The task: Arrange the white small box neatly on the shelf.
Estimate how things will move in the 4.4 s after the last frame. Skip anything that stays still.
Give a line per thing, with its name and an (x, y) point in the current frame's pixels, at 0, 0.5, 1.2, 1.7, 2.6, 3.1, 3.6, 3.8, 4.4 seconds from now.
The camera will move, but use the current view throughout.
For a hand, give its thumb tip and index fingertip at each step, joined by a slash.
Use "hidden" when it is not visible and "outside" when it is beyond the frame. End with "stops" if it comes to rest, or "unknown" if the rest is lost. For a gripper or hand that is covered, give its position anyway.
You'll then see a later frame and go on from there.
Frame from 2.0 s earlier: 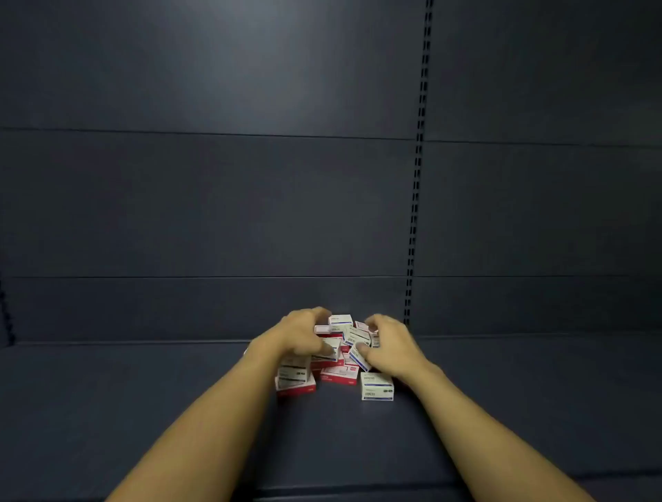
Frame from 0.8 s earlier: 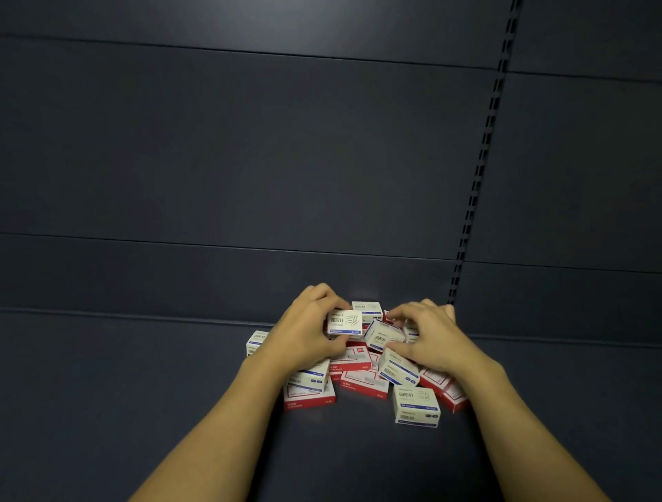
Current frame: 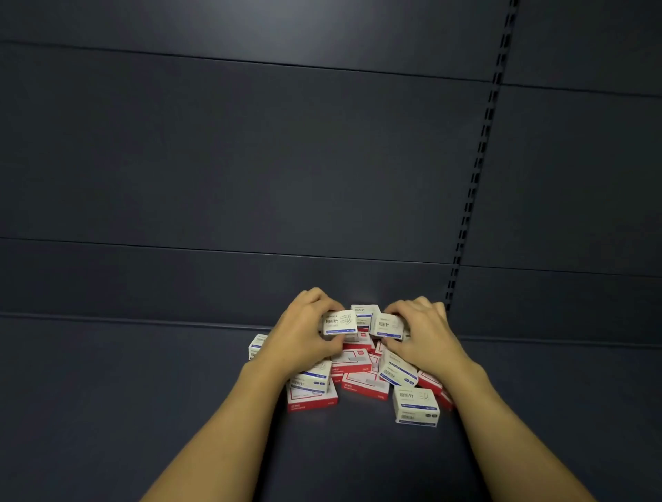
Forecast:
small white box with blue stripe: (339, 323) (384, 320) (643, 401) outside outside outside outside outside outside
small white box with blue stripe: (387, 326) (454, 335) outside outside outside outside outside outside outside
left hand: (347, 336)/(347, 309) (386, 335)/(392, 307) (649, 424)/(658, 385) outside outside outside outside outside outside
right hand: (381, 334)/(384, 313) (450, 355)/(447, 322) outside outside outside outside outside outside outside

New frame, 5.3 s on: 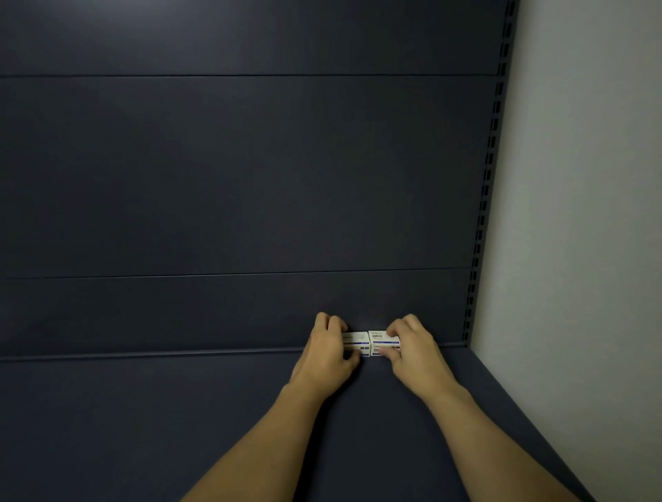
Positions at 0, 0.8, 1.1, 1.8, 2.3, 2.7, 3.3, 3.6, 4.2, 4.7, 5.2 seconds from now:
left hand: (358, 348)/(346, 328) (230, 366)/(219, 348) (99, 406)/(108, 376) outside outside outside outside outside outside outside outside
right hand: (380, 347)/(388, 336) (337, 353)/(336, 321) (239, 393)/(237, 360) outside outside outside outside outside outside outside outside

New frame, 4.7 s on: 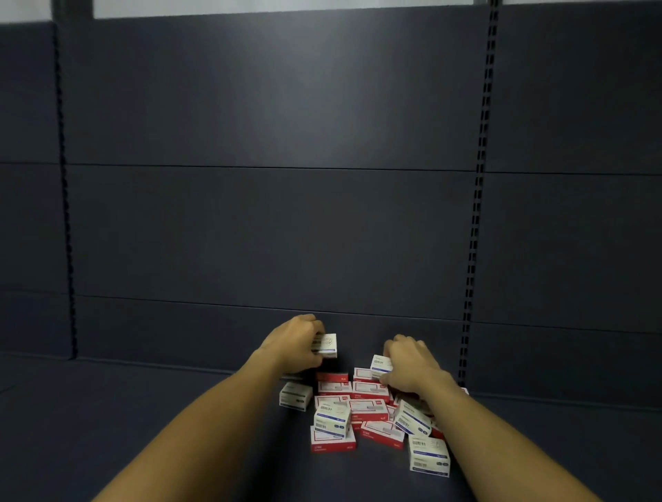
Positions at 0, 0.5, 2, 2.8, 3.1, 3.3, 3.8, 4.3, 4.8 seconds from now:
small white box with blue stripe: (325, 345) (349, 338) outside outside outside outside outside outside outside
small white box with blue stripe: (382, 365) (420, 333) hidden outside outside outside outside outside outside
left hand: (320, 355)/(324, 333) (344, 349)/(347, 326) outside outside outside outside outside outside outside
right hand: (379, 373)/(385, 352) (417, 346)/(423, 326) unknown

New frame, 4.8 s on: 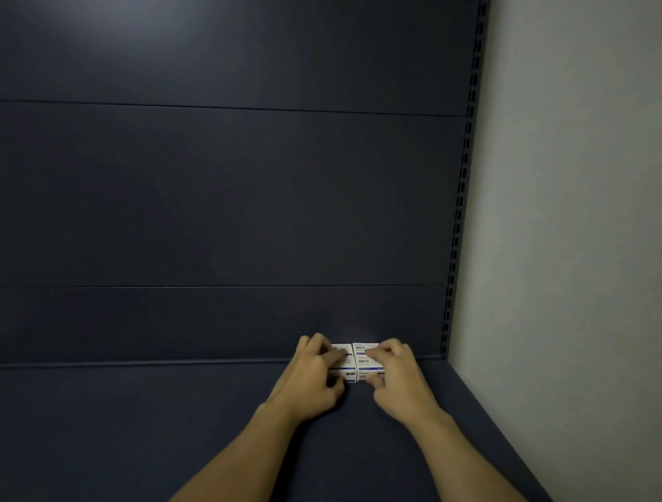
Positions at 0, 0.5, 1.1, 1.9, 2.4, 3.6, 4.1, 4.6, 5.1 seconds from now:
left hand: (346, 375)/(346, 344) (346, 378)/(341, 340) (210, 359)/(205, 331) outside outside outside outside outside outside
right hand: (366, 374)/(366, 346) (362, 373)/(362, 346) (315, 359)/(317, 318) outside outside outside outside outside outside

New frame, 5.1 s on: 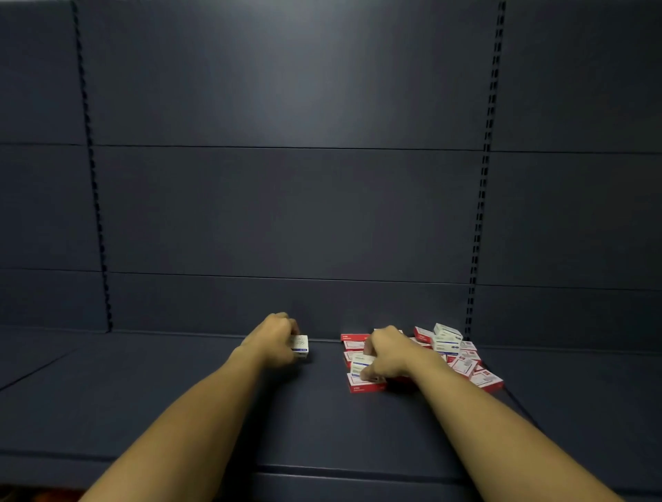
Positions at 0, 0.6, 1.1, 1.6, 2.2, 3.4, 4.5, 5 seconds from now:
small white box with blue stripe: (300, 345) (355, 328) (480, 339) outside outside outside outside outside
small white box with blue stripe: (363, 365) (417, 344) (582, 366) outside outside outside outside outside
left hand: (297, 352)/(296, 334) (357, 336)/(355, 318) (483, 354)/(478, 327) outside outside outside outside outside
right hand: (363, 379)/(375, 363) (411, 353)/(419, 336) (580, 374)/(585, 356) outside outside outside outside outside

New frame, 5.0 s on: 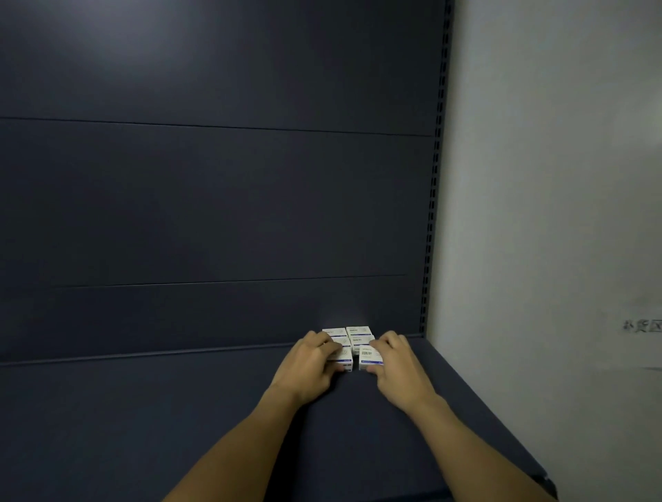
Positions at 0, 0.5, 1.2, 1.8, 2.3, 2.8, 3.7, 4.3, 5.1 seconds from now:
left hand: (343, 362)/(341, 343) (347, 361)/(344, 340) (334, 362)/(324, 328) (112, 377)/(125, 358) outside outside outside outside outside
right hand: (366, 363)/(367, 338) (364, 362)/(363, 341) (361, 364)/(365, 320) (233, 379)/(241, 342) outside/(11, 390) outside outside outside outside

